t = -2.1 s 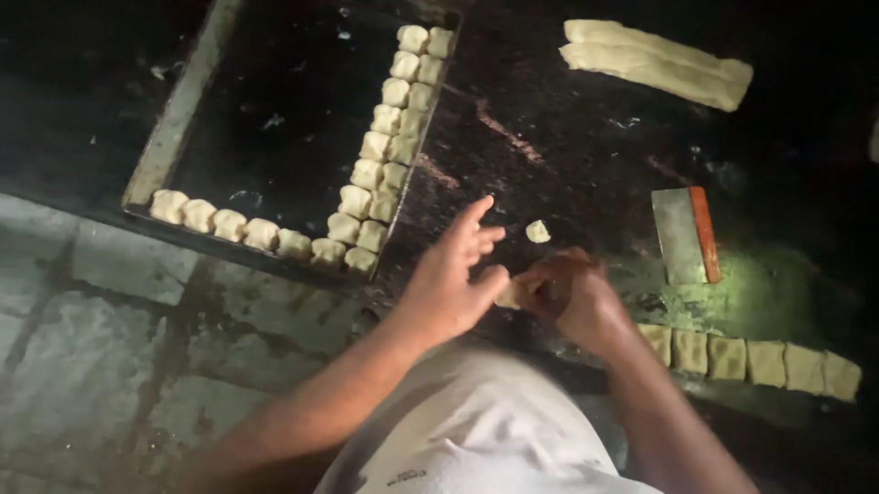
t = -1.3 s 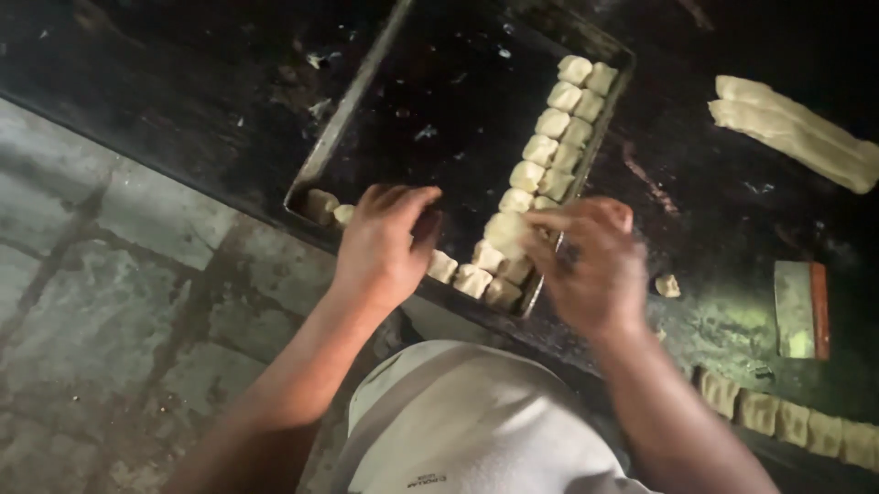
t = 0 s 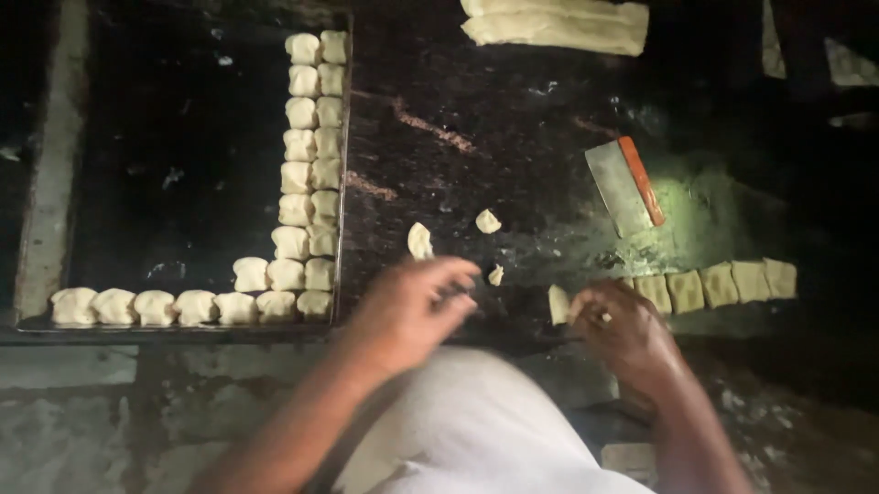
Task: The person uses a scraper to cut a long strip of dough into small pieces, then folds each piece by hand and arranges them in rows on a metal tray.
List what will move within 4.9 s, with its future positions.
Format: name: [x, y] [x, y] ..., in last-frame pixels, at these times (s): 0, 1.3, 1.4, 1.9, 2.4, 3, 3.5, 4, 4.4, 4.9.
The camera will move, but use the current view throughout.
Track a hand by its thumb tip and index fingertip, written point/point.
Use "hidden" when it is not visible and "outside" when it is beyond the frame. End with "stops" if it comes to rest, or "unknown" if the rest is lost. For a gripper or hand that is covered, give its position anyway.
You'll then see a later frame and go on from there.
small dough piece: [562, 305] [488, 274] [476, 264] [446, 267] [397, 275] [247, 258] [283, 248] [254, 244] stops
small dough piece: [617, 313] [617, 313] [617, 313] [617, 313] [617, 313] [617, 313] [617, 313] [617, 313] [573, 321] [415, 274]
round dough scrap: [488, 221] [488, 221] [488, 221] [488, 221] [488, 221] [488, 221] [488, 221] [488, 221] [488, 221] [452, 291]
left hand: [475, 304]/[474, 272] [491, 289]/[499, 263] [485, 279]/[489, 258] [455, 277]/[459, 256] [420, 292]/[411, 286] [253, 241]/[247, 218] [294, 238]/[297, 231] [272, 228]/[260, 201] [504, 318]/[497, 279] [412, 279]/[419, 263]
right hand: [588, 310]/[584, 304] [499, 326]/[506, 287] [505, 329]/[495, 286] [484, 292]/[489, 253] [430, 258]/[406, 235] [338, 217]/[314, 213] [496, 243]/[492, 243] [677, 261]/[676, 250] [583, 318]/[584, 301] [478, 282]/[472, 274]

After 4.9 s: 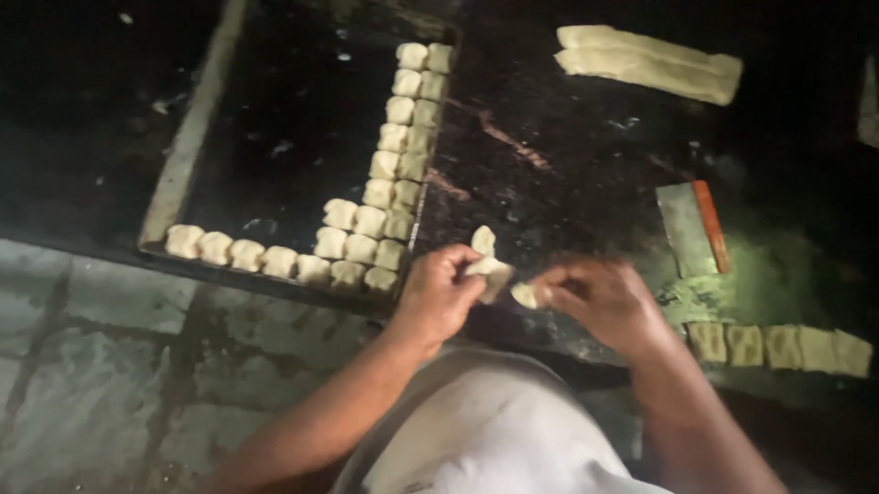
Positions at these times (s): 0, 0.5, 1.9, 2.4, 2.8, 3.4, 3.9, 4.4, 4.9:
small dough piece: [488, 274] [511, 282] [572, 279] [540, 290] [448, 265] [360, 203] [361, 195] stops
small dough piece: [706, 342] [706, 342] [706, 342] [706, 342] [706, 342] [706, 342] [706, 342] [646, 345] [414, 232]
left hand: [479, 280]/[487, 266] [512, 280]/[524, 274] [575, 289]/[568, 292] [448, 238]/[446, 204] [317, 218]/[304, 190] [365, 197]/[369, 194] [341, 189]/[353, 187] [546, 332]/[545, 302] [419, 247]/[402, 199]
right hand: [542, 292]/[537, 284] [525, 286]/[533, 274] [586, 270]/[587, 253] [563, 274]/[558, 265] [464, 268]/[462, 249] [506, 262]/[503, 247] [769, 338]/[766, 319] [660, 355]/[668, 338] [479, 284]/[476, 272]

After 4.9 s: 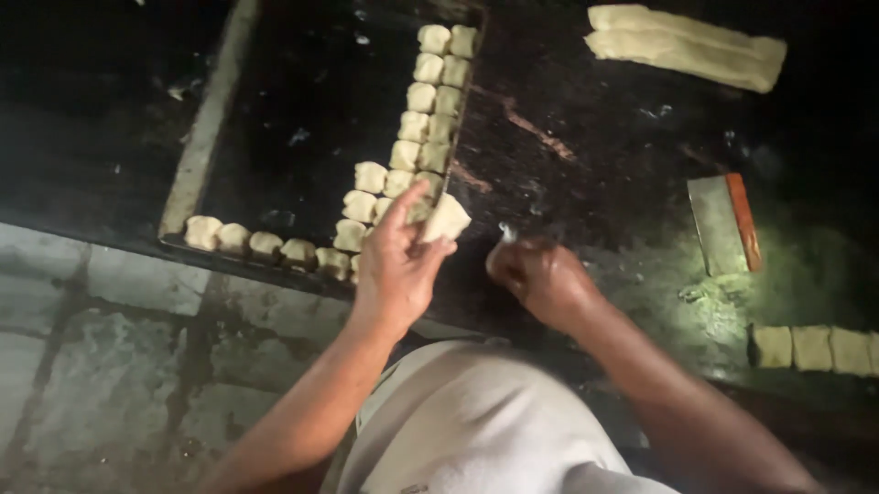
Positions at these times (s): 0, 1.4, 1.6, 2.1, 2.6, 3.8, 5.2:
small dough piece: [444, 221] [594, 267] [596, 266] [600, 277] [569, 273] [410, 168] [416, 153]
small dough piece: [773, 346] [773, 346] [773, 346] [773, 346] [773, 346] [773, 346] [623, 275]
left hand: [446, 236]/[431, 187] [586, 282]/[562, 277] [609, 290]/[600, 274] [606, 286]/[606, 286] [461, 231]/[451, 170] [401, 162]/[407, 154] [623, 291]/[619, 252]
right hand: [503, 277]/[501, 265] [610, 274]/[600, 258] [606, 266]/[614, 253] [619, 279]/[621, 267] [603, 256]/[597, 243] [598, 289]/[594, 273] [830, 357]/[846, 355]

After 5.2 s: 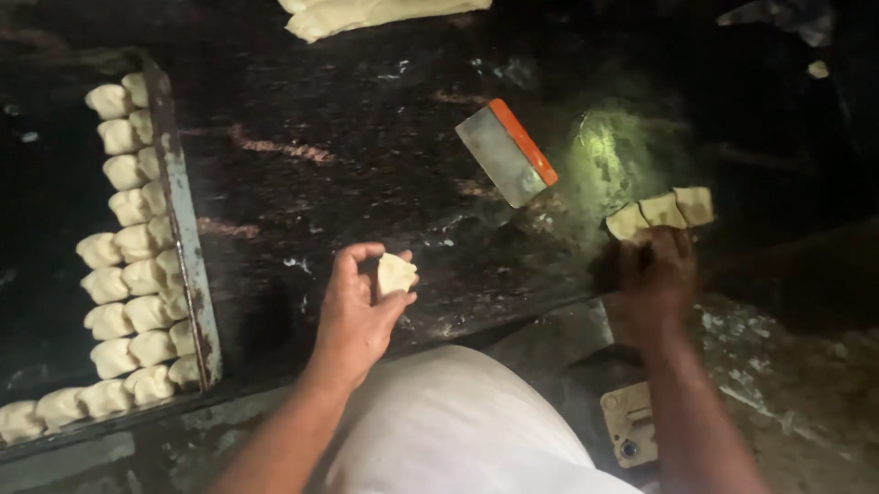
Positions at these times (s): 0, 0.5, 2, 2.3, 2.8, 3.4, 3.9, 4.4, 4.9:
small dough piece: [396, 274] [383, 251] [397, 276] [323, 300] [352, 295] [298, 314] [95, 212] [143, 230] [96, 223]
left hand: [406, 288]/[389, 252] [387, 256]/[378, 245] [397, 300]/[381, 293] [337, 309]/[317, 323] [365, 335]/[323, 276] [302, 312]/[308, 286] [78, 333]/[10, 291] [148, 227]/[143, 207] [91, 215]/[64, 196]
right hand: [629, 246]/[637, 240] [417, 298]/[402, 279] [420, 266]/[409, 244] [484, 301]/[484, 303] [371, 274]/[368, 266] [309, 302]/[284, 309] [123, 188]/[118, 178] [290, 279]/[275, 265] [527, 262]/[509, 238]

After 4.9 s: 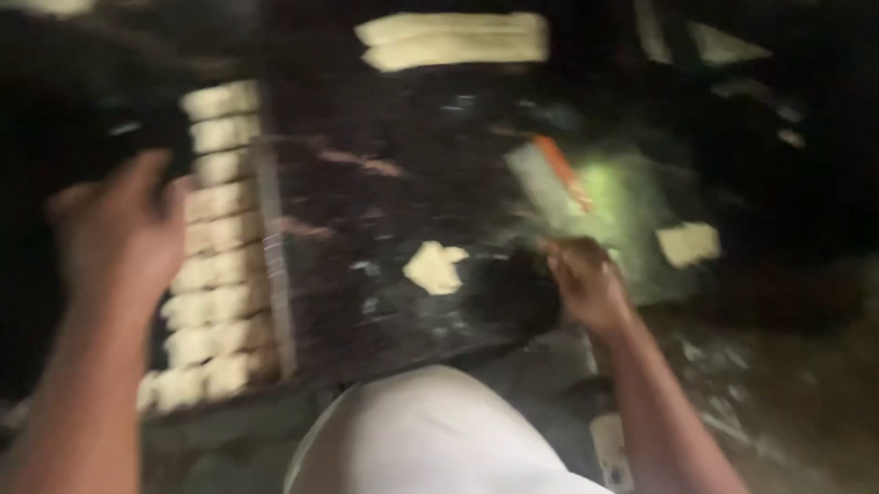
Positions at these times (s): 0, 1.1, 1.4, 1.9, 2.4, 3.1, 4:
small dough piece: hidden [453, 281] [444, 278] [401, 316] [445, 284] [404, 298] [223, 185]
left hand: [181, 190]/[156, 171] [447, 276]/[439, 252] [456, 308]/[434, 298] [397, 312]/[377, 322] [460, 320]/[432, 265] [408, 310]/[393, 306] [177, 296]/[157, 271]
right hand: [561, 263]/[549, 240] [468, 304]/[467, 287] [460, 274]/[448, 247] [567, 362]/[546, 338] [457, 277]/[454, 264] [414, 288]/[397, 273] [273, 188]/[264, 138]

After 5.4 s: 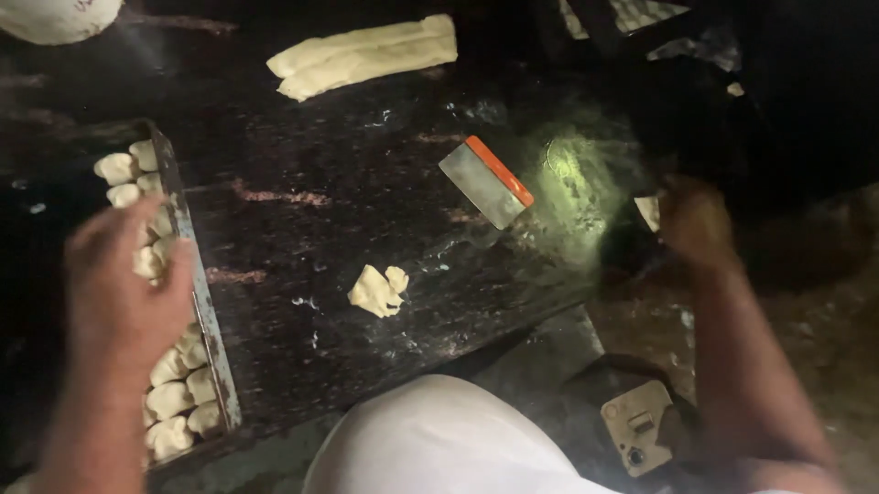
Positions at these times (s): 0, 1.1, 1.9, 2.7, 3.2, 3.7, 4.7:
small dough piece: [650, 211] [258, 391] [245, 402] [208, 373] [236, 378] [272, 375] [76, 243]
left hand: [183, 247]/[160, 200] [324, 336]/[315, 307] [351, 337]/[359, 314] [303, 308]/[289, 278] [322, 315]/[313, 281] [306, 335]/[226, 279] outside
right hand: [656, 200]/[665, 203] [372, 345]/[357, 338] [362, 364]/[350, 322] [422, 370]/[406, 349] [373, 328]/[355, 325] [348, 310]/[344, 300] [131, 172]/[119, 158]

